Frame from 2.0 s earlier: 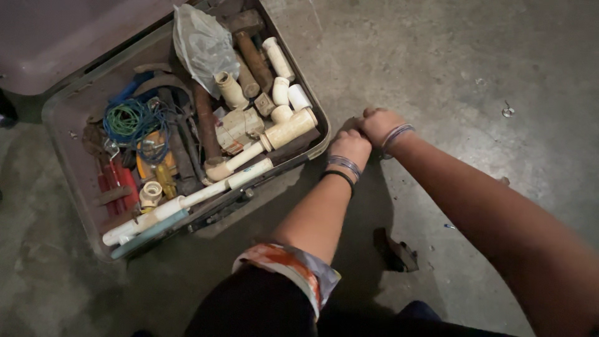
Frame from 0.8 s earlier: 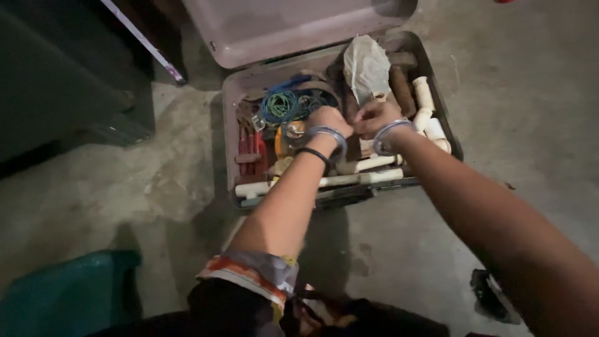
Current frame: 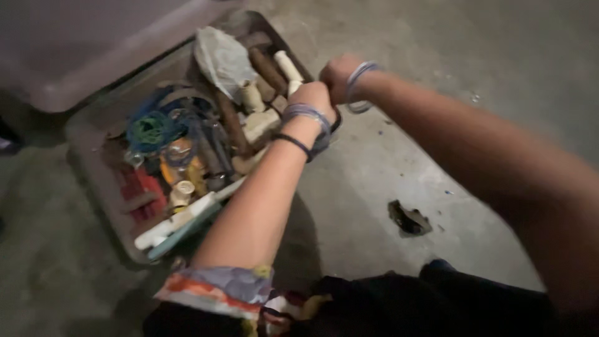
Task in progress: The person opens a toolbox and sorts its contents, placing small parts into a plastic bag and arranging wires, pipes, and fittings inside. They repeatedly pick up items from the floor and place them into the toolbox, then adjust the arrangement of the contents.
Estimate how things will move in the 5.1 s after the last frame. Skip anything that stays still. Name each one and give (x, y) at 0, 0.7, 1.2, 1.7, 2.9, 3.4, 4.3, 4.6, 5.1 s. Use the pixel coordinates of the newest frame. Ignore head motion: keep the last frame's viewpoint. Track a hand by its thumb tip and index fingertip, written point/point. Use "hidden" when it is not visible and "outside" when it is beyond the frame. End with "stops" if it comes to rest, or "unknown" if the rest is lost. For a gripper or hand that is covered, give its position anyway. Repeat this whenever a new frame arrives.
dark metal bracket piece: (409, 219) (409, 219) (409, 219) (409, 219) (409, 219) (409, 219) (453, 217) (451, 202) (290, 116)
left hand: (332, 111)/(322, 102) (369, 137)/(366, 128) (380, 136)/(371, 129) (414, 130)/(417, 136) (400, 120)/(403, 125) (410, 176)/(409, 183) (451, 226)/(445, 213) (456, 213)/(445, 200) (305, 124)/(291, 117)
right hand: (328, 98)/(328, 89) (382, 121)/(385, 118) (381, 126)/(384, 120) (456, 94)/(463, 90) (439, 118)/(442, 119) (435, 209)/(448, 209) (508, 239)/(512, 243) (487, 229)/(496, 232) (319, 132)/(320, 132)

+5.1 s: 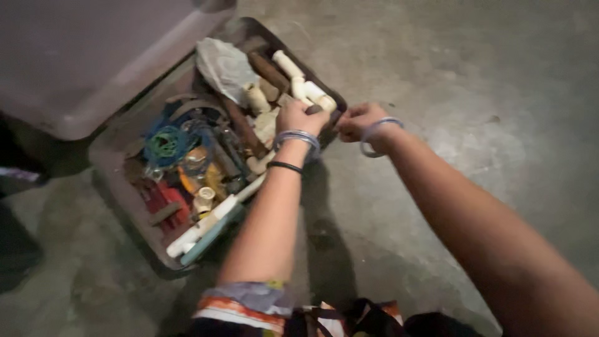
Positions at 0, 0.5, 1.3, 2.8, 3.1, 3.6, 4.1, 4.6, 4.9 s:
short white pipe piece: outside outside outside (313, 119) (267, 120) (248, 135) stops
left hand: (328, 117)/(312, 111) (276, 124)/(271, 115) (543, 192)/(529, 183) (325, 122)/(327, 132) (285, 116)/(270, 118) (448, 118)/(425, 104) outside/(589, 142) outside outside
right hand: (342, 124)/(342, 124) (277, 116)/(282, 108) (589, 192)/(577, 177) (330, 146)/(324, 128) (305, 157)/(292, 130) (460, 128)/(455, 98) outside outside outside

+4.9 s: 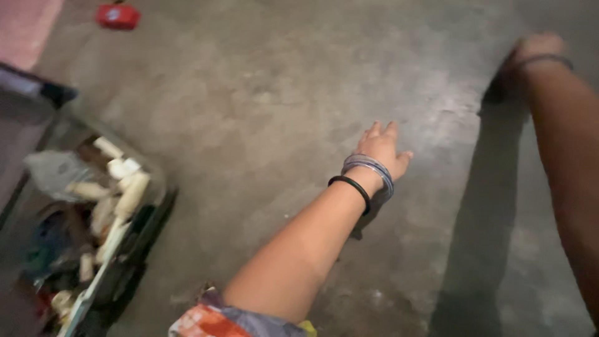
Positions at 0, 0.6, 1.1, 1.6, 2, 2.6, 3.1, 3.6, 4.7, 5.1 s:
left hand: (407, 158)/(391, 125) (190, 256)/(174, 228) outside outside outside outside/(20, 332) outside (50, 336)/(21, 325) outside outside
right hand: (495, 77)/(514, 39) (244, 168)/(242, 161) outside outside outside (33, 326)/outside (56, 318)/(26, 302) (64, 308)/(38, 290) (42, 329)/(16, 311) (49, 328)/(17, 307)

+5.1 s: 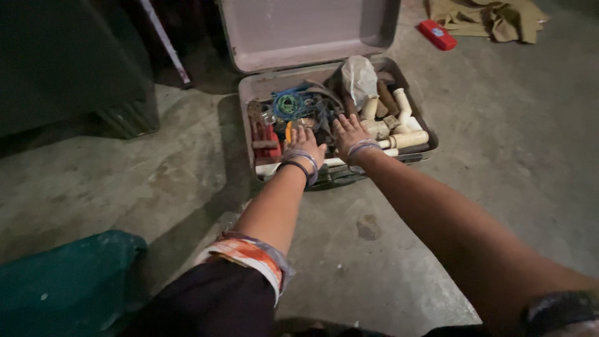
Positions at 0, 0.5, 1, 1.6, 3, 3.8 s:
left hand: (324, 145)/(306, 127) (351, 134)/(335, 117) (366, 110)/(348, 93) (363, 111)/(346, 95) (362, 116)/(346, 101) (346, 124)/(336, 101)
right hand: (338, 147)/(336, 120) (371, 131)/(373, 109) (378, 111)/(383, 90) (370, 112)/(376, 90) (368, 113)/(376, 90) (349, 120)/(349, 98)

